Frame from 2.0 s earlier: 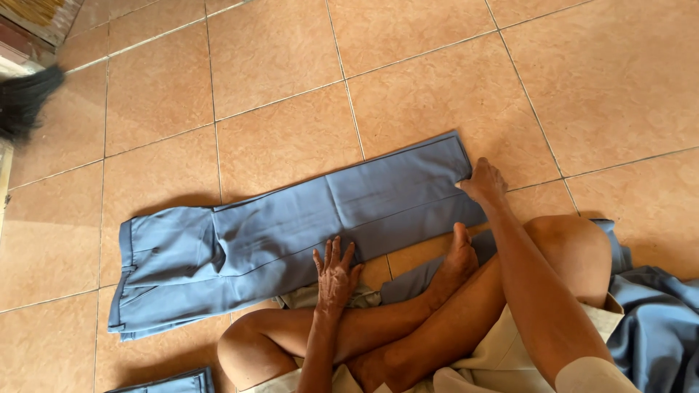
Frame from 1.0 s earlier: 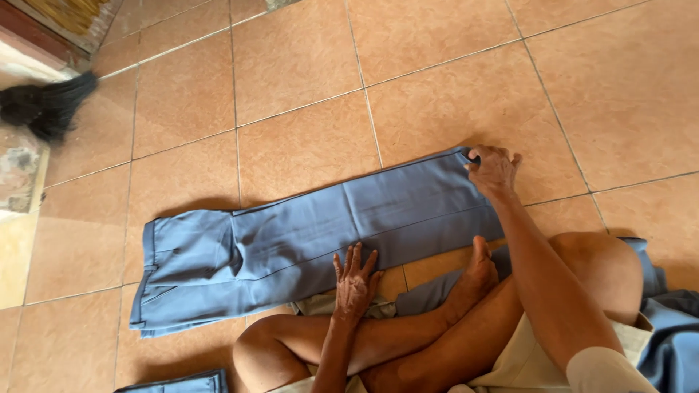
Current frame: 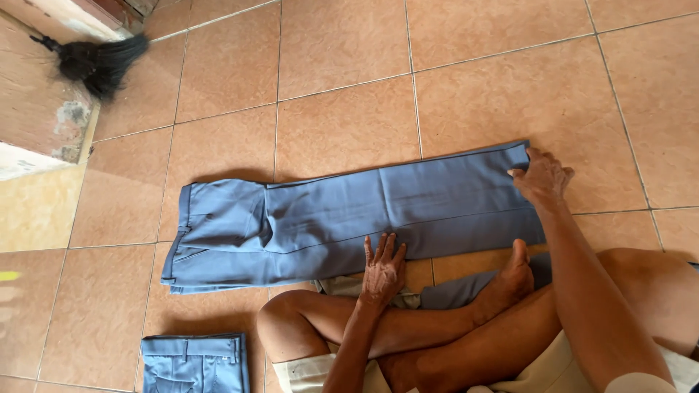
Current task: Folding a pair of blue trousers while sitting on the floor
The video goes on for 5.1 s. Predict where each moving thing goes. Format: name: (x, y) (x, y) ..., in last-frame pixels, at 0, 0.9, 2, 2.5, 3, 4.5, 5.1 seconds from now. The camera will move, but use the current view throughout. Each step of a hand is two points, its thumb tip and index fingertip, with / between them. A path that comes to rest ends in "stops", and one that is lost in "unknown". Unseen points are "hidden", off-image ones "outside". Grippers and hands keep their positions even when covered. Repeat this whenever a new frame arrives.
blue trousers: (347, 221) (348, 218) (368, 212) (360, 216) (361, 212) (311, 221) (362, 208)
left hand: (400, 259)/(403, 246) (407, 256)/(406, 246) (396, 248)/(380, 232) (401, 255)/(395, 233) (399, 262)/(410, 245) (437, 248)/(436, 271) (385, 242)/(376, 235)
right hand: (519, 170)/(525, 157) (538, 175)/(535, 174) (564, 192)/(579, 189) (556, 189)/(569, 186) (559, 189)/(564, 188) (440, 198)/(461, 193) (513, 188)/(534, 181)

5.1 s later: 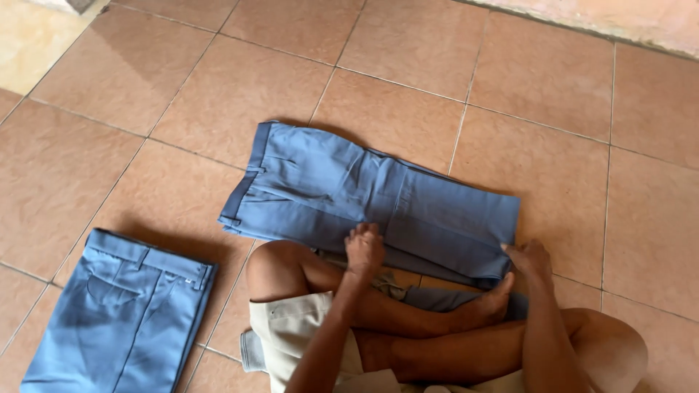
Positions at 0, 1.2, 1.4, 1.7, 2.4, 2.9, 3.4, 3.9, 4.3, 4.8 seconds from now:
blue trousers: (371, 200) (360, 193) (359, 193) (361, 194) (361, 199) (377, 206) (387, 195) (388, 197) (406, 201) (402, 200)
left hand: (383, 240)/(377, 230) (378, 231)/(378, 233) (377, 229)/(378, 232) (377, 228)/(378, 231) (388, 224)/(382, 211) (380, 217)/(367, 197) (371, 213)/(351, 187) (413, 241)/(408, 210) (397, 225)/(388, 195) (340, 210)/(320, 192)
right hand: (506, 245)/(521, 247) (421, 165)/(418, 168) (419, 162)/(417, 166) (417, 165)/(415, 167) (525, 203)/(532, 209) (512, 244)/(520, 251) (505, 250)/(513, 260) (507, 247)/(516, 260) (480, 223)/(510, 203) (419, 235)/(437, 208)

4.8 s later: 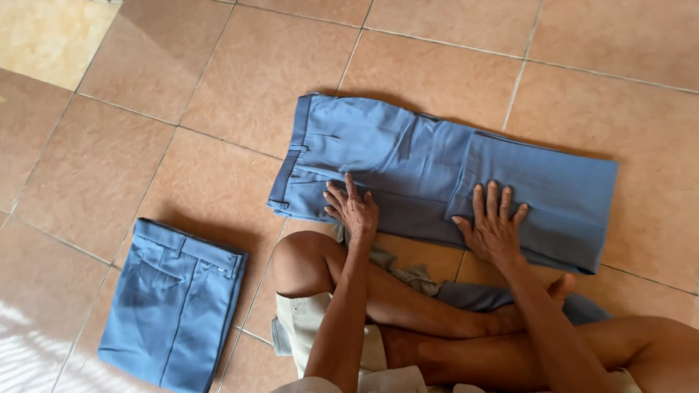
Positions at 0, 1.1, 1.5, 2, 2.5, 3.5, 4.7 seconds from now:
blue trousers: (437, 180) (444, 178) (439, 167) (513, 143) (516, 178) (479, 174) (487, 180)
left hand: (369, 193)/(347, 174) (322, 192)/(294, 208) (292, 173)/(291, 177) (525, 179)/(539, 152) (449, 184)/(435, 171) (461, 240)/(452, 246) (430, 228)/(425, 212)
right hand: (457, 219)/(479, 188) (443, 202)/(464, 176) (438, 190)/(461, 163) (647, 190)/(575, 164) (584, 223)/(589, 222) (538, 239)/(542, 247) (514, 251)/(509, 229)

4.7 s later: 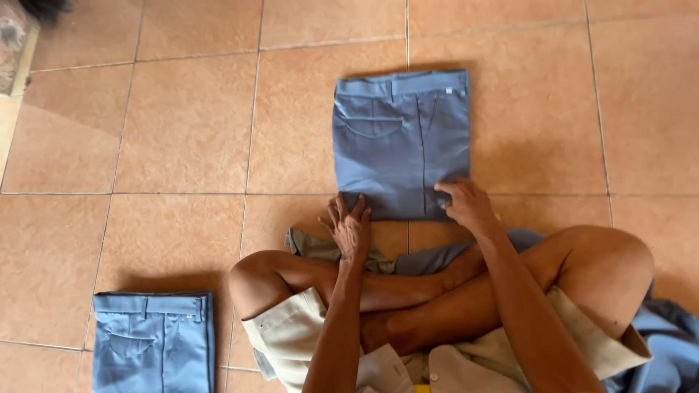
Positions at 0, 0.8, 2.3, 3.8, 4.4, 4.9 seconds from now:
blue trousers: (402, 147) (388, 151) (366, 176) (362, 167) (356, 171) (379, 157)
left hand: (368, 205)/(360, 193) (369, 212)/(364, 218) (350, 217)/(309, 193) (329, 182)/(303, 143) (304, 198)/(273, 186) (323, 182)/(313, 173)
right hand: (447, 201)/(437, 184) (471, 179)/(475, 183) (443, 165)/(452, 156) (395, 173)/(405, 152) (416, 180)/(435, 167) (442, 151)/(456, 146)

